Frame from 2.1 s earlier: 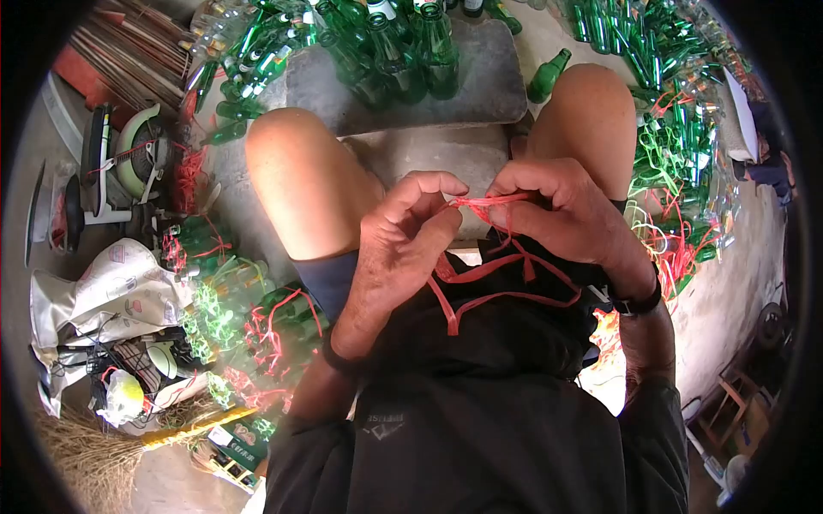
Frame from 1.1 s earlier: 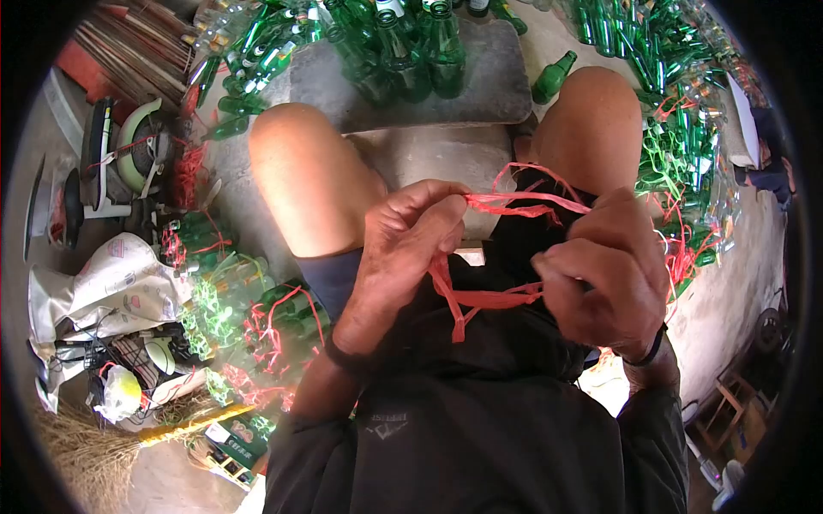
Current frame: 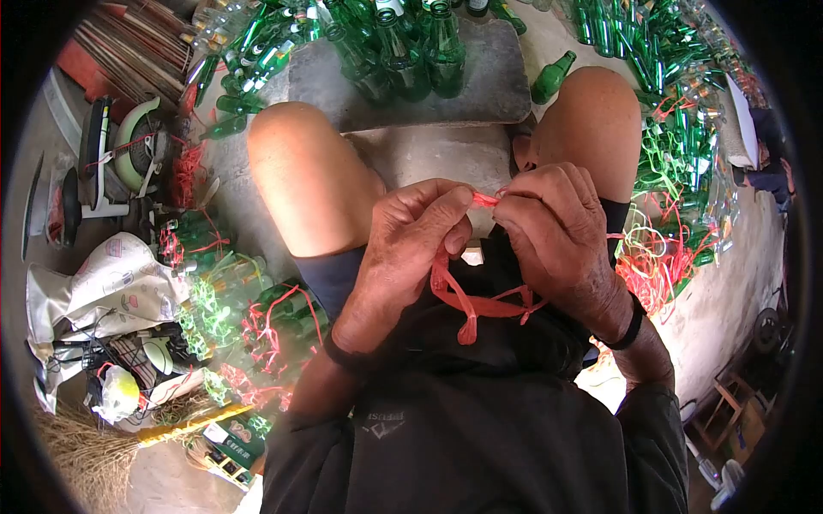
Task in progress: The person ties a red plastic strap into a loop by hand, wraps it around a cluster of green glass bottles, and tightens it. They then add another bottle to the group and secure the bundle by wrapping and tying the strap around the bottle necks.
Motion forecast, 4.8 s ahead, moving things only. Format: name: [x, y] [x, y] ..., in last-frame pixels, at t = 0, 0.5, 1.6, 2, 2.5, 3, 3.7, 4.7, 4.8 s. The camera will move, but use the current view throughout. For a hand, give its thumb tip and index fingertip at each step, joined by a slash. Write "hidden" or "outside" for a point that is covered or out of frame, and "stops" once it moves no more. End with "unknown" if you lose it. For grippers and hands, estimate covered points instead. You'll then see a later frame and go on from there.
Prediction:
red plastic strap: [473, 244] [476, 245] [486, 245] [483, 252] [486, 198] [475, 193] [438, 221] [435, 216] [432, 216]
left hand: [463, 190]/[483, 200] [463, 187]/[475, 201] [471, 204]/[483, 201] [469, 205]/[475, 184] [500, 217]/[489, 191] [465, 205]/[475, 196] [463, 214]/[473, 209] [436, 184]/[448, 187] [433, 186]/[444, 184]
right hand: [517, 220]/[511, 206] [522, 215]/[527, 206] [520, 216]/[522, 213] [515, 213]/[512, 209] [517, 205]/[507, 195] [519, 203]/[517, 189] [512, 219]/[506, 218] [584, 169]/[567, 192] [586, 172]/[571, 197]

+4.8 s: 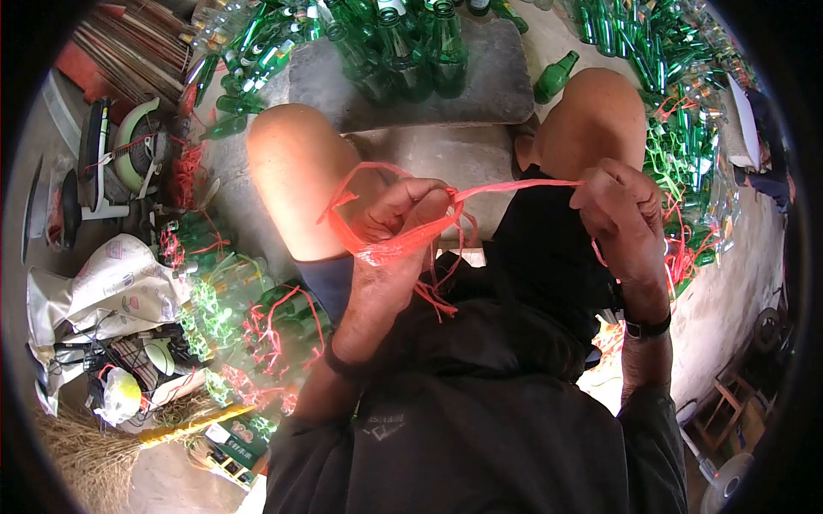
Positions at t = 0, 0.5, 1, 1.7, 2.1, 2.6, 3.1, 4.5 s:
red plastic strap: [437, 221] [443, 213] [443, 218] [448, 229] [421, 212] [445, 168] [474, 145] [532, 146]
left hand: [437, 190]/[448, 188] [432, 189]/[440, 183] [459, 198]/[458, 180] [476, 208]/[492, 179] [428, 201]/[429, 160] [359, 230]/[406, 233] [354, 181]/[393, 202] [348, 155]/[368, 173]
right hand: [592, 177]/[577, 202] [642, 184]/[621, 199] [526, 211]/[508, 224] [488, 214]/[482, 219] [511, 180]/[499, 189] [514, 172]/[507, 176] [548, 150]/[534, 157] [630, 156]/[609, 158]

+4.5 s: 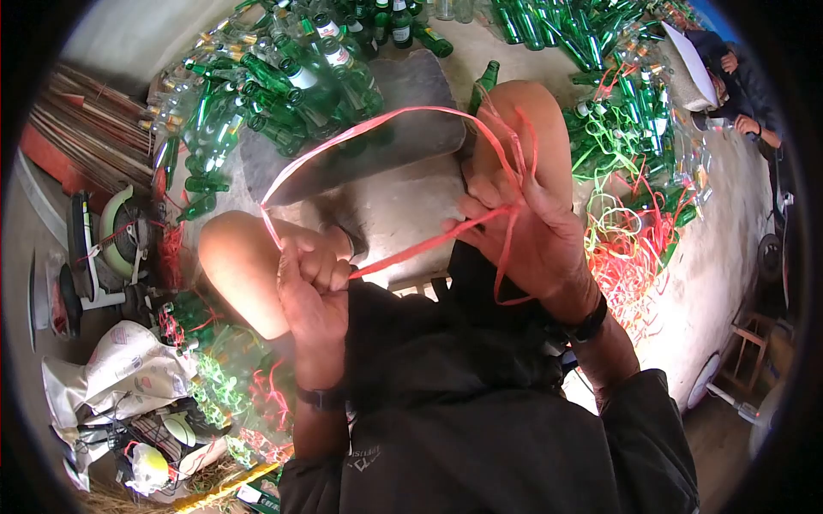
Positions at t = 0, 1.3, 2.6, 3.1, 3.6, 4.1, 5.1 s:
red plastic strap: [431, 193] [458, 211] [396, 217] [398, 221] [378, 266] [426, 245] [414, 218]
left hand: [285, 239]/[304, 251] [410, 263]/[409, 259] [217, 228]/[228, 223] [211, 226]/[222, 218] [275, 221]/[273, 203] [437, 277]/[436, 228] [365, 261]/[368, 269]
right hand: [531, 169]/[505, 180] [525, 174]/[515, 205] [671, 152]/[660, 162] [609, 168]/[608, 132] [471, 259]/[476, 252] [450, 274]/[447, 261] [468, 186]/[476, 179]

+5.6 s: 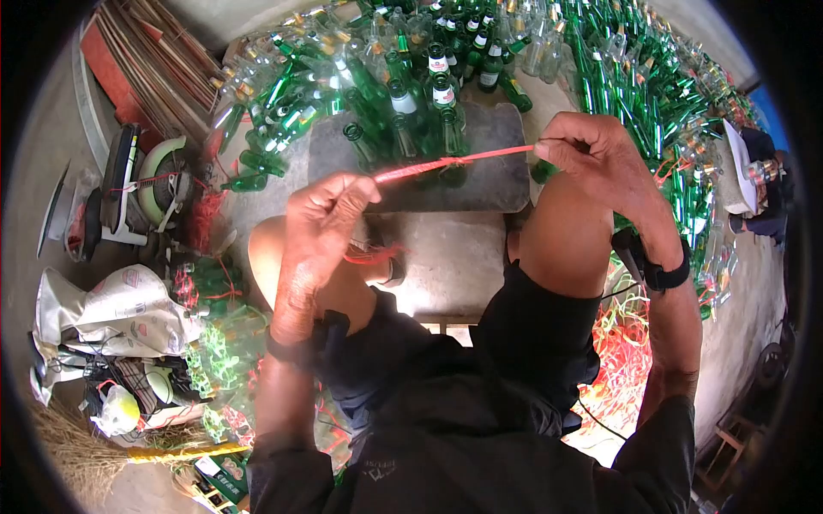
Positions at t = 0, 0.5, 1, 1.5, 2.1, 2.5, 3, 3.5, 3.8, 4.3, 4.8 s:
red plastic strap: [453, 161] [405, 72] [374, 38] [373, 38] [512, 132] [528, 189] [364, 197] [476, 127] [480, 128] [404, 202] [423, 195]
left hand: [369, 185]/[374, 201] [309, 100]/[319, 114] [293, 86]/[304, 97] [306, 66]/[313, 74] [357, 120]/[360, 122] [363, 131]/[371, 131] [362, 156]/[365, 161] [367, 179]/[372, 187] [382, 197]/[389, 205] [414, 207]/[415, 212] [433, 197]/[436, 200]
right hand: [543, 148]/[552, 152] [517, 62]/[521, 72] [456, 24]/[459, 32] [445, 28]/[450, 37] [462, 97]/[465, 100] [465, 107]/[469, 115] [473, 130]/[476, 137] [487, 151]/[488, 158] [496, 148]/[496, 160] [491, 169]/[499, 181] [494, 183]/[500, 195]

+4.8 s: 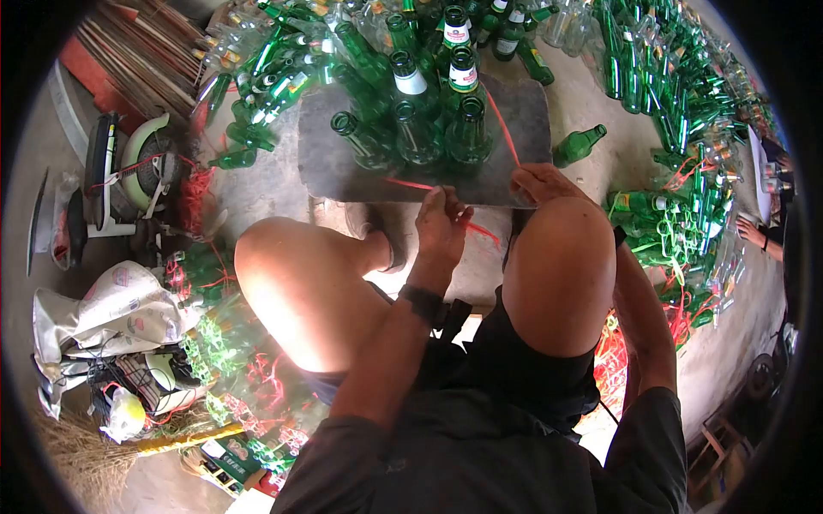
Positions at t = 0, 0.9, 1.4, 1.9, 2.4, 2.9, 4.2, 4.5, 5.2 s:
red plastic strap: [431, 188] [464, 174] stops
left hand: [441, 189]/[446, 193] [482, 173]/[498, 174] [484, 168]/[497, 170] [487, 171]/[495, 172] [488, 172]/[494, 171] [493, 178]/[490, 175] [497, 178]/[496, 172] [500, 176]/[501, 171] [496, 171]/[492, 174]
right hand: [516, 180]/[520, 194] [508, 199]/[507, 219] [519, 226]/[493, 210] [516, 187]/[504, 185] [513, 165]/[505, 172] [521, 169]/[517, 177] [515, 170]/[513, 179] [508, 159]/[511, 174] [500, 157]/[496, 167]

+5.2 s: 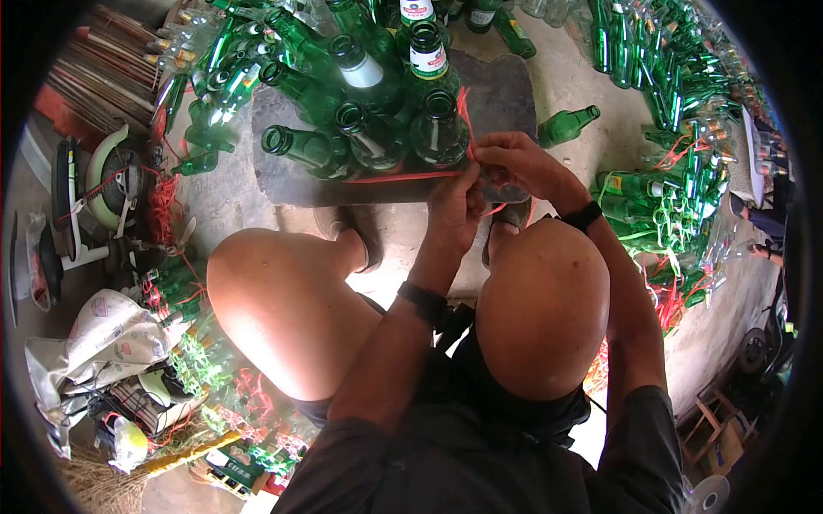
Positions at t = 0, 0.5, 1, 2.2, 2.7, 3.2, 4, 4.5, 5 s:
red plastic strap: [437, 175] [439, 173] [440, 174] [432, 172] [431, 172] [412, 174] [406, 173] [413, 171] [435, 169]
left hand: [474, 166]/[470, 168] [474, 161]/[469, 165] [475, 159]/[473, 167] [459, 174]/[446, 171] [456, 172]/[447, 171] [459, 175]/[454, 174] [455, 174]/[454, 171] [455, 172]/[454, 171] [460, 169]/[466, 176]
right hand: [479, 150]/[474, 161] [483, 153]/[479, 159] [485, 164]/[476, 164] [484, 145]/[481, 152] [482, 150]/[491, 154] [491, 143]/[497, 146] [487, 138]/[494, 142] [484, 138]/[495, 144] [491, 182]/[495, 193]

